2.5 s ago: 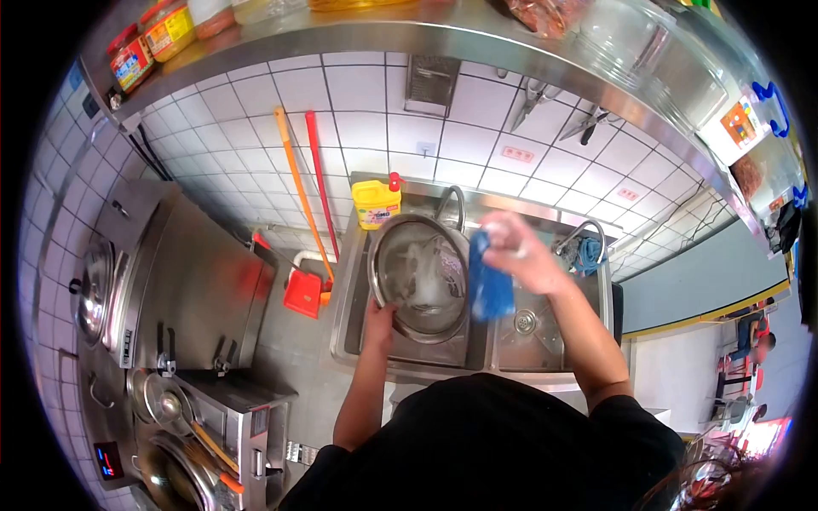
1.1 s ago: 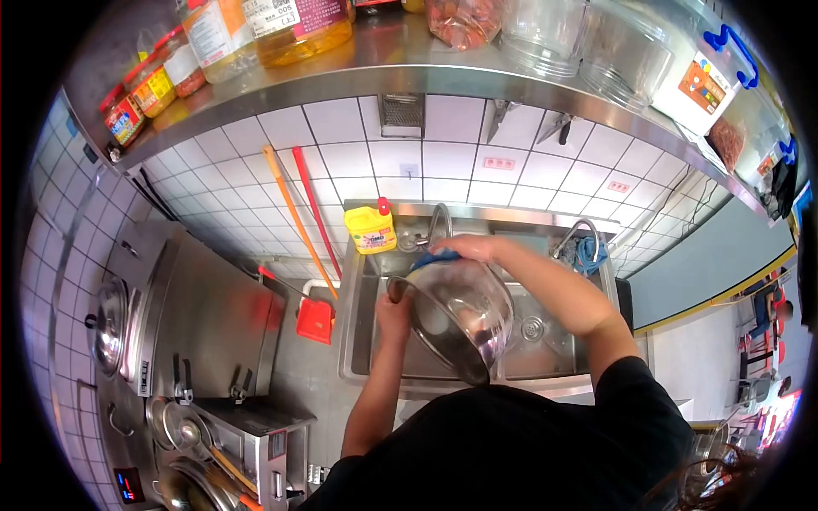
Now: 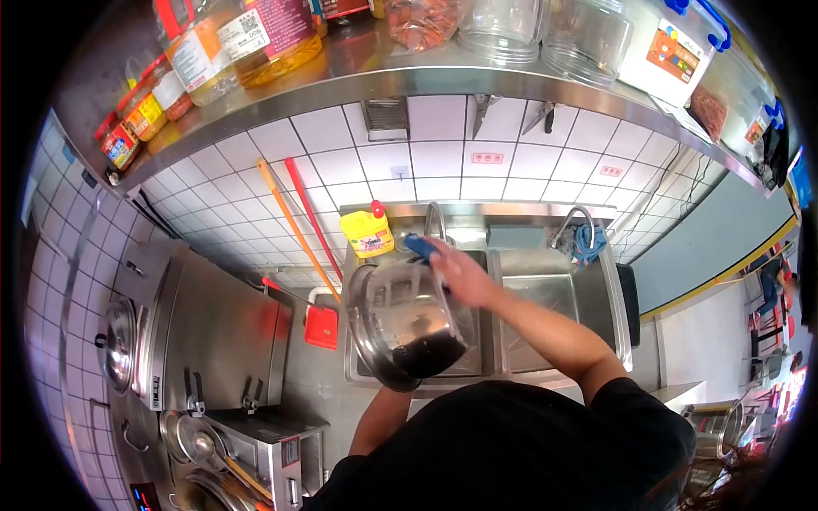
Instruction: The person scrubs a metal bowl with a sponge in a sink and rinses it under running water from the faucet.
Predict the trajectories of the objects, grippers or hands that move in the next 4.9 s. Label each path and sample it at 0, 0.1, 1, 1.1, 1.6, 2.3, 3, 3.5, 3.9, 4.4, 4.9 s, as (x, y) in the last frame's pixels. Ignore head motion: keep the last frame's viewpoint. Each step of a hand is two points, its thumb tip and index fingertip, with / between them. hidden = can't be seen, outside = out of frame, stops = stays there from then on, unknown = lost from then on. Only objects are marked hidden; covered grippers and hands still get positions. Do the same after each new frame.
stainless steel bowl: (406, 322) (418, 320) (432, 274) (431, 272) (458, 289) (457, 294) (459, 282) (457, 302) (452, 329) (439, 324) (433, 348)
blue sponge: (421, 247) (423, 252) (414, 318) (411, 318) (441, 234) (479, 278) (509, 314) (517, 294) (492, 293) (452, 299) (423, 338)
left hand: (445, 335)/(446, 334) (448, 336)/(450, 335) (442, 294)/(442, 293) (441, 293)/(442, 292) (444, 304)/(445, 302) (413, 297)/(413, 289) (421, 310)/(417, 301) (419, 323)/(416, 319) (411, 316)/(407, 318) (407, 333)/(408, 330) (404, 364)/(404, 357)
right hand: (433, 253)/(426, 242) (437, 247)/(431, 247) (428, 327)/(408, 303) (424, 329)/(403, 304) (445, 225)/(438, 225) (486, 263)/(471, 269) (516, 292)/(496, 287) (503, 299)/(506, 291) (486, 304)/(490, 295) (458, 308)/(455, 288) (438, 343)/(434, 337)

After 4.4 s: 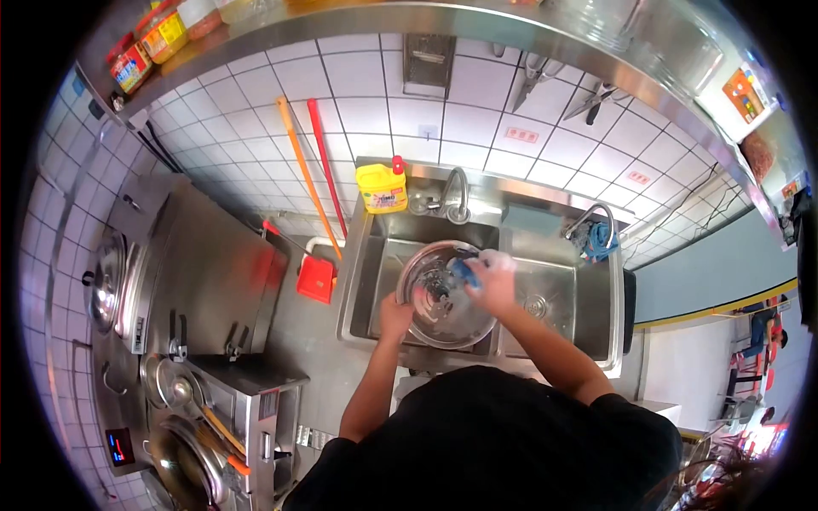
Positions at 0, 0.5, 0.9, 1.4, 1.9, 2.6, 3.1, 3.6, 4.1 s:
stainless steel bowl: (446, 295) (434, 319) (434, 315) (418, 321) (424, 331) (428, 323) (422, 319) (429, 324) (426, 316)
blue sponge: (465, 272) (424, 306) (421, 345) (412, 355) (398, 354) (401, 305) (398, 303) (394, 301) hidden
left hand: (412, 300)/(413, 297) (402, 331)/(402, 323) (405, 333)/(406, 327) (388, 337)/(388, 333) (387, 314)/(377, 322) (382, 302)/(384, 312) stops
right hand: (470, 283)/(471, 261) (438, 314)/(435, 307) (411, 331)/(409, 337) (402, 347)/(400, 348) (404, 356)/(392, 348) (400, 304)/(402, 300) (454, 332)/(451, 328) (413, 320)/(409, 318) (453, 351)/(453, 345)

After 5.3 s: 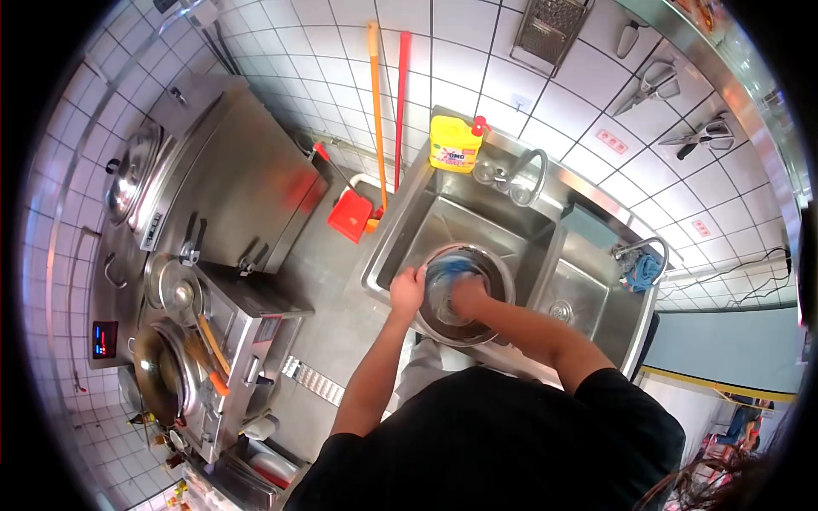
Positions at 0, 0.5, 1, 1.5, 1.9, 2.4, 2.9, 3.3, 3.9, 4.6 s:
stainless steel bowl: (465, 295) (468, 296) (467, 292) (466, 292) (470, 293) (449, 269) (462, 277) (452, 271) stops
blue sponge: (450, 268) (460, 328) (451, 328) (442, 317) (446, 268) (438, 281) (461, 264) (504, 269) stops
left hand: (425, 267)/(415, 278) (430, 267)/(418, 279) (428, 268)/(416, 278) (423, 266)/(418, 279) (430, 269)/(422, 275) (436, 280)/(431, 280) (451, 284)/(447, 281) (442, 277)/(435, 276) stops
right hand: (454, 308)/(458, 295) (457, 326)/(457, 317) (443, 327)/(449, 326) (430, 304)/(435, 316) (459, 293)/(452, 282) (432, 293)/(433, 273) (451, 262)/(445, 266) (512, 250)/(513, 259) (499, 170)/(489, 187) (498, 162)/(487, 179)

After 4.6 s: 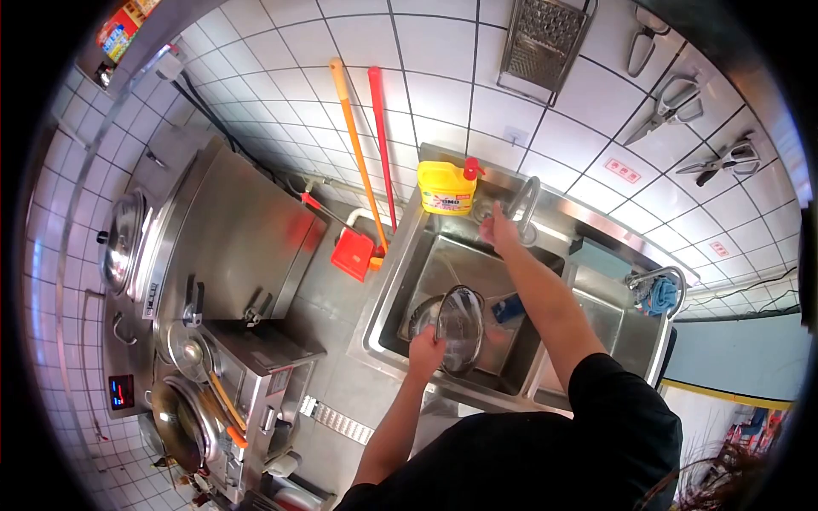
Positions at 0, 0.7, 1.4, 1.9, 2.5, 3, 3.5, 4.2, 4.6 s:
stainless steel bowl: (449, 328) (464, 320) (510, 318) (523, 313) (518, 294) (507, 290) (478, 274) (516, 293) (505, 293)
left hand: (441, 339)/(434, 339) (466, 320)/(460, 317) (533, 281)/(535, 271) (543, 275)/(534, 268) (476, 271)/(485, 280) (467, 285)/(482, 285) (437, 260)/(453, 264) (492, 257)/(497, 270) (519, 293)/(510, 297)
right hand: (496, 202)/(486, 222) (490, 254)/(490, 259) (545, 293)/(533, 298) (548, 286)/(540, 295) (568, 294)/(553, 289) (550, 286)/(534, 285) (519, 252)/(505, 258) (545, 304)/(551, 298) (537, 296)/(542, 297)

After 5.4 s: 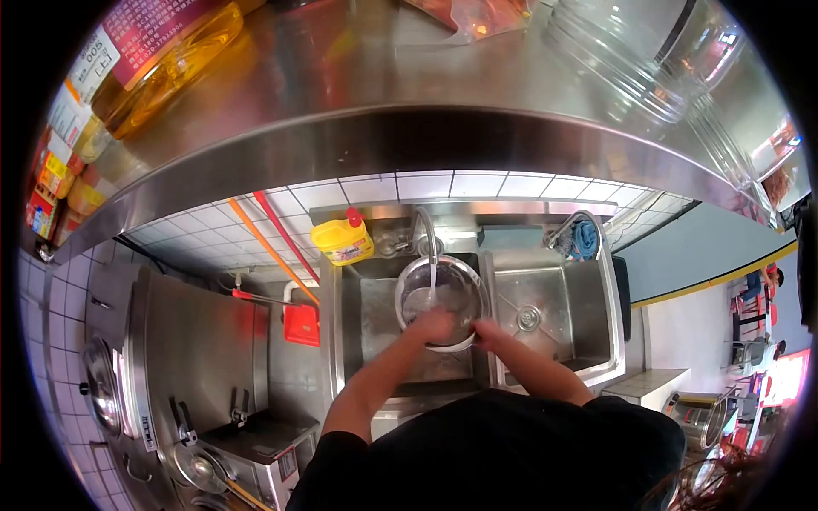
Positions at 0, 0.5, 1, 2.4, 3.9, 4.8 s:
stainless steel bowl: (441, 301) (463, 316) (463, 328) (480, 303) (454, 308) (435, 310)
left hand: (451, 330)/(448, 321) (454, 334)/(458, 319) (451, 295)/(447, 290) (436, 263)/(443, 264) (419, 322)/(416, 310) (405, 336)/(392, 318)
right hand: (470, 328)/(468, 329) (498, 296)/(496, 289) (502, 310)/(510, 310) (522, 301)/(530, 302) (492, 305)/(500, 305) (467, 293)/(471, 288)

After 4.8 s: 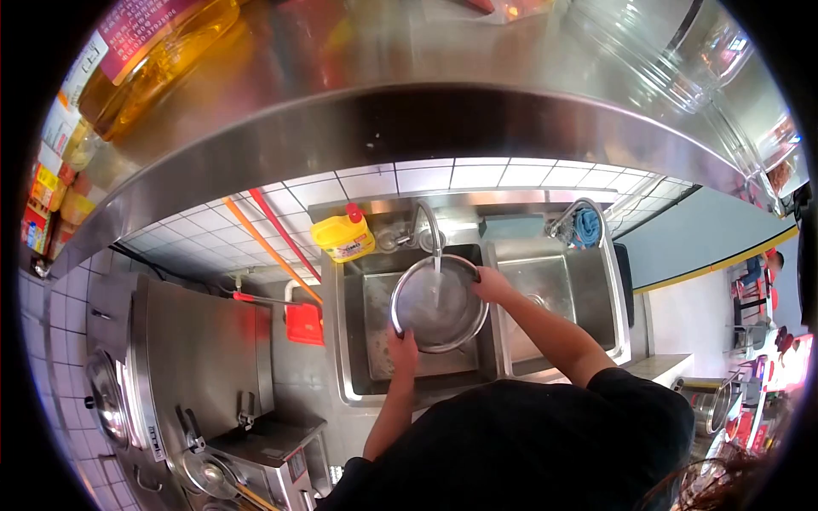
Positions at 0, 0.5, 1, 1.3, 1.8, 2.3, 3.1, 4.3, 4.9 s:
stainless steel bowl: (440, 303) (438, 313) (418, 308) (421, 299) (424, 297) (427, 310) (461, 292) (432, 292) (431, 303)
left hand: (411, 330)/(397, 313) (403, 339)/(400, 330) (387, 310)/(379, 297) (391, 321)/(382, 311) (434, 315)/(414, 285) (438, 290)/(411, 263) (419, 268)/(431, 272) (396, 296)/(410, 290) (388, 306)/(404, 300)
right hand: (472, 285)/(475, 279) (472, 288)/(477, 288) (454, 291)/(457, 287) (452, 275)/(455, 268) (440, 285)/(448, 283) (436, 322)/(443, 326) (439, 315)/(445, 319) (441, 316)/(448, 320) (470, 296)/(471, 290)

